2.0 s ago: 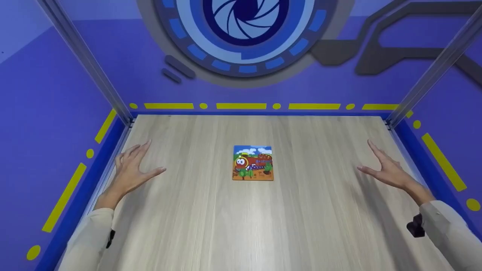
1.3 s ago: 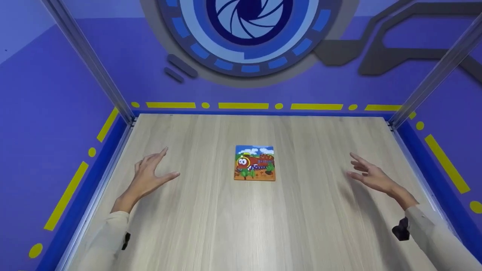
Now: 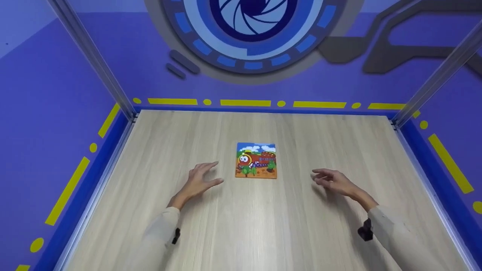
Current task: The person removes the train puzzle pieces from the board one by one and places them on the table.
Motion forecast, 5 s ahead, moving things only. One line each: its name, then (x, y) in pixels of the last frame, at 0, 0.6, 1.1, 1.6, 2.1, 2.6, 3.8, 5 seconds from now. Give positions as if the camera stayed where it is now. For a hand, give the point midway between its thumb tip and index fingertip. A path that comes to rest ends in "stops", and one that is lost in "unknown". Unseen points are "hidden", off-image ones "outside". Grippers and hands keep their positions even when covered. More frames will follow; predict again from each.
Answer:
square train puzzle board: (256, 160) (256, 160) (256, 160) (256, 164) (256, 169) stops
cloud and red wagon corner piece: (268, 151) (268, 151) (268, 151) (268, 154) (268, 159) stops
red train carriage edge piece: (268, 161) (268, 161) (268, 161) (267, 165) (267, 170) stops
left hand: (223, 174) (249, 164) (260, 161) (259, 168) (261, 171) (263, 172) (265, 168) (265, 168)
right hand: (317, 179) (293, 167) (279, 162) (276, 168) (275, 175) (276, 166) (272, 163) (271, 163)

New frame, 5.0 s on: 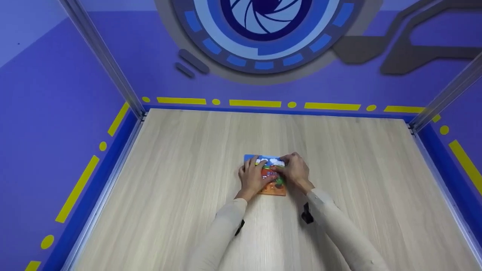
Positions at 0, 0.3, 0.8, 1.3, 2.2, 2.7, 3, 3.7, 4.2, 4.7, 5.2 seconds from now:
cloud and red wagon corner piece: (277, 164) (277, 164) (278, 164) (276, 163) (277, 162) (281, 160) (287, 160) (320, 166) (349, 175) (352, 179) (351, 180)
right hand: (280, 167) (280, 167) (280, 166) (281, 165) (282, 163) (285, 162) (291, 161) (324, 167) (353, 175) (356, 181) (355, 181)

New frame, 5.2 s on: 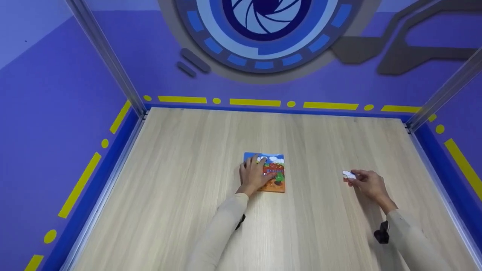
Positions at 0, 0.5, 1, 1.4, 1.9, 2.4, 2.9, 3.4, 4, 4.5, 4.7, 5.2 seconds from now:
blue sky and cloud edge piece: (265, 160) (265, 160) (265, 160) (265, 160) (265, 160) (263, 161) (264, 161) (263, 160) (264, 160) (266, 159) (267, 159) (284, 159)
left hand: (273, 168) (270, 166) (258, 169) (262, 177) stops
right hand: (353, 178) (347, 173) (322, 170) (298, 169) (276, 165) (272, 166) (270, 166) (270, 165) (269, 161) (271, 160) (273, 160) (290, 161)

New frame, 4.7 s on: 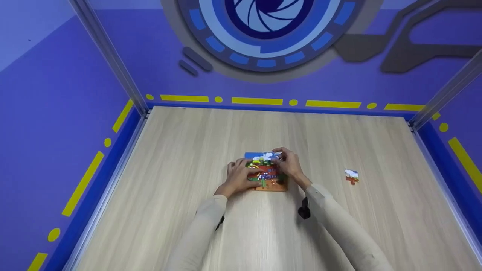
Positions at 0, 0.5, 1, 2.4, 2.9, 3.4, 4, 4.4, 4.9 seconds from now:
blue sky and cloud edge piece: (270, 157) (287, 158) (309, 161) (329, 167) stops
left hand: (265, 178) (265, 179) (265, 179) (265, 179) (265, 179) (265, 179) (265, 179) (253, 166) (255, 168)
right hand: (275, 158) (292, 160) (315, 162) (337, 169) (336, 171) (335, 173) (332, 166) (310, 164) (278, 163)

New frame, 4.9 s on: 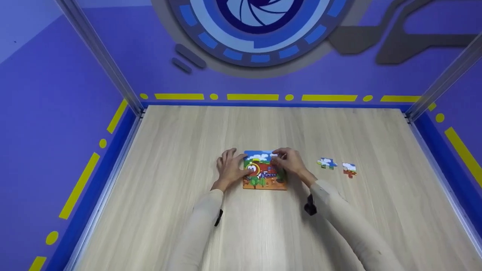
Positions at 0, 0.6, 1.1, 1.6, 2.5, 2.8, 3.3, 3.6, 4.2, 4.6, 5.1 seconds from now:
sky and green hill corner piece: (253, 158) (253, 158) (253, 158) (253, 158) (253, 159) (254, 159) (268, 152) (282, 149) (303, 154) (308, 158) (307, 159)
right hand: (276, 159) (261, 160) (260, 160) (259, 159) (258, 160) (260, 158) (274, 152) (288, 149) (310, 155) (314, 158) (313, 159)

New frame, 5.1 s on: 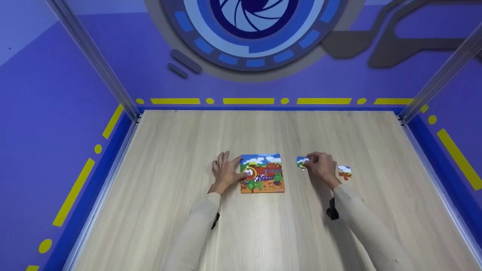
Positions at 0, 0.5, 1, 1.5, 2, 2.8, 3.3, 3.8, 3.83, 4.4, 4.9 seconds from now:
red train carriage edge piece: (273, 172) (273, 172) (275, 174) (274, 174) (275, 174) (273, 173) (273, 174) (273, 173) (273, 173) (278, 173) (301, 172)
left hand: (248, 168) (249, 169) (259, 175) (271, 178) stops
right hand: (309, 162) (309, 161) (297, 163) (282, 173) (281, 175) (281, 176) (280, 175) (281, 173) (281, 173) (286, 174) (309, 173)

